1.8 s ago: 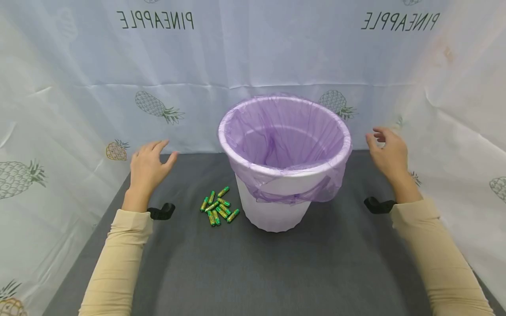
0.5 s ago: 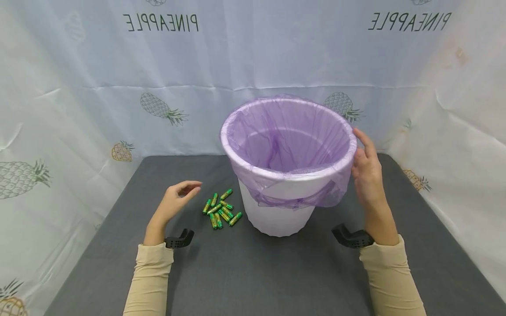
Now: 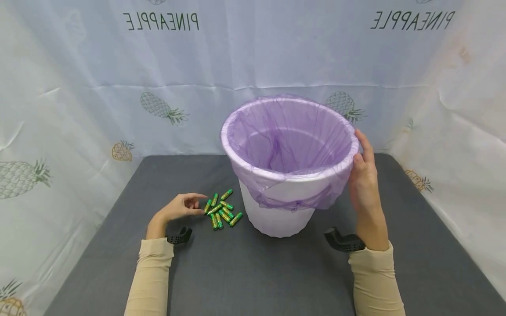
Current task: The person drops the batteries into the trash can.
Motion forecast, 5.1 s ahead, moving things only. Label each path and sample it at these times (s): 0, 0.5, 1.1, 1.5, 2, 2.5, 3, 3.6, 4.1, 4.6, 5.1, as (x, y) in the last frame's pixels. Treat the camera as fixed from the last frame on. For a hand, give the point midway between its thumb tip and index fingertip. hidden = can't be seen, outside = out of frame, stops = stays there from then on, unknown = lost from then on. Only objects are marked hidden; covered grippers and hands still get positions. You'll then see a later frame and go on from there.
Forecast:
green and yellow battery: (207, 206) (207, 206) (205, 208) (203, 195) (203, 178) (199, 167) (208, 150) (228, 140) (238, 151) hidden hidden
left hand: (202, 207) (206, 209) (204, 212) (203, 199) (204, 182) (199, 169) (208, 153) (228, 141) (232, 140) (221, 149) (211, 170)

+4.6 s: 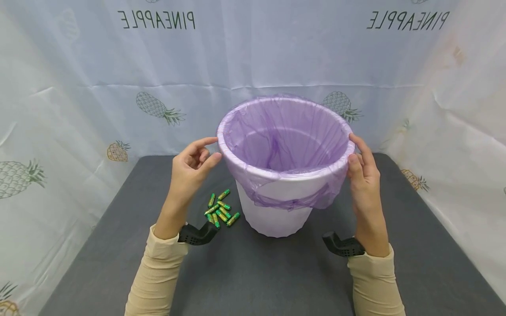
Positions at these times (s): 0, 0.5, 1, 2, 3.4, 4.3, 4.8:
green and yellow battery: (212, 199) (212, 199) (212, 199) (212, 199) (206, 199) (203, 189) (202, 177)
left hand: (217, 148) (208, 169) (208, 181) (207, 200) (207, 203) (205, 191) (203, 180)

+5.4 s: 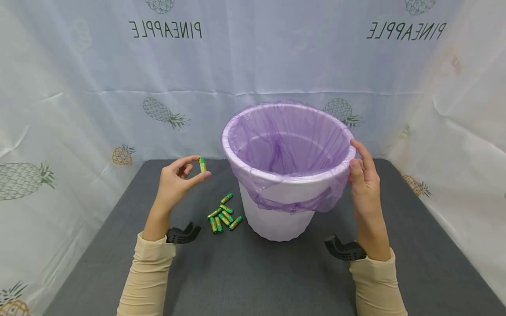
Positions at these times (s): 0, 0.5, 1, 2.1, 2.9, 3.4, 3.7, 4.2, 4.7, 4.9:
green and yellow battery: (202, 165) (206, 155) (222, 149) (233, 143) hidden hidden hidden hidden hidden hidden
left hand: (203, 169) (206, 157) (222, 150) (232, 142) (223, 151) (211, 171) (208, 178) (208, 185) (207, 201) (208, 205)

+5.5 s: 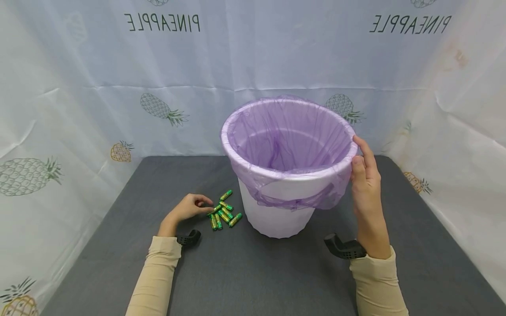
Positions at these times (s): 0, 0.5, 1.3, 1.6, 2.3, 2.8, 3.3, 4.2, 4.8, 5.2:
green and yellow battery: (214, 210) (210, 209) (208, 206) (207, 201) (205, 185) (204, 173) (200, 160) (205, 141) (228, 138) (231, 139)
left hand: (211, 210) (205, 211) (204, 211) (203, 206) (201, 190) (200, 178) (196, 166) (202, 147) (222, 141) (226, 139)

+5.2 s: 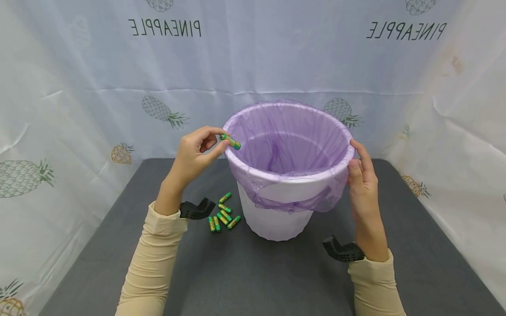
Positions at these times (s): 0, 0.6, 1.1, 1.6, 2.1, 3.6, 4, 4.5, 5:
green and yellow battery: (225, 197) (225, 197) (225, 197) (225, 197) (225, 197) (224, 197) (221, 196) (219, 196) (216, 186)
left hand: (225, 142) (220, 147) (210, 159) (209, 176) (209, 184) (217, 200) (215, 200) (212, 199) (210, 190)

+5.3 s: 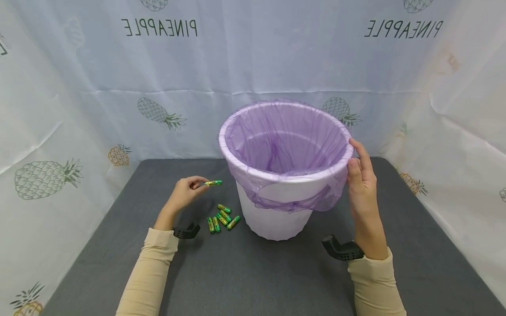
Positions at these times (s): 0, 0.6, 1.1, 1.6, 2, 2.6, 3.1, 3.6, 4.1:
green and yellow battery: (213, 183) (209, 176) (207, 167) (204, 157) (201, 146) (214, 141) (230, 144) (247, 160) hidden
left hand: (207, 186) (203, 180) (200, 172) (195, 162) (193, 151) (205, 147) (221, 147) (223, 144) (215, 153)

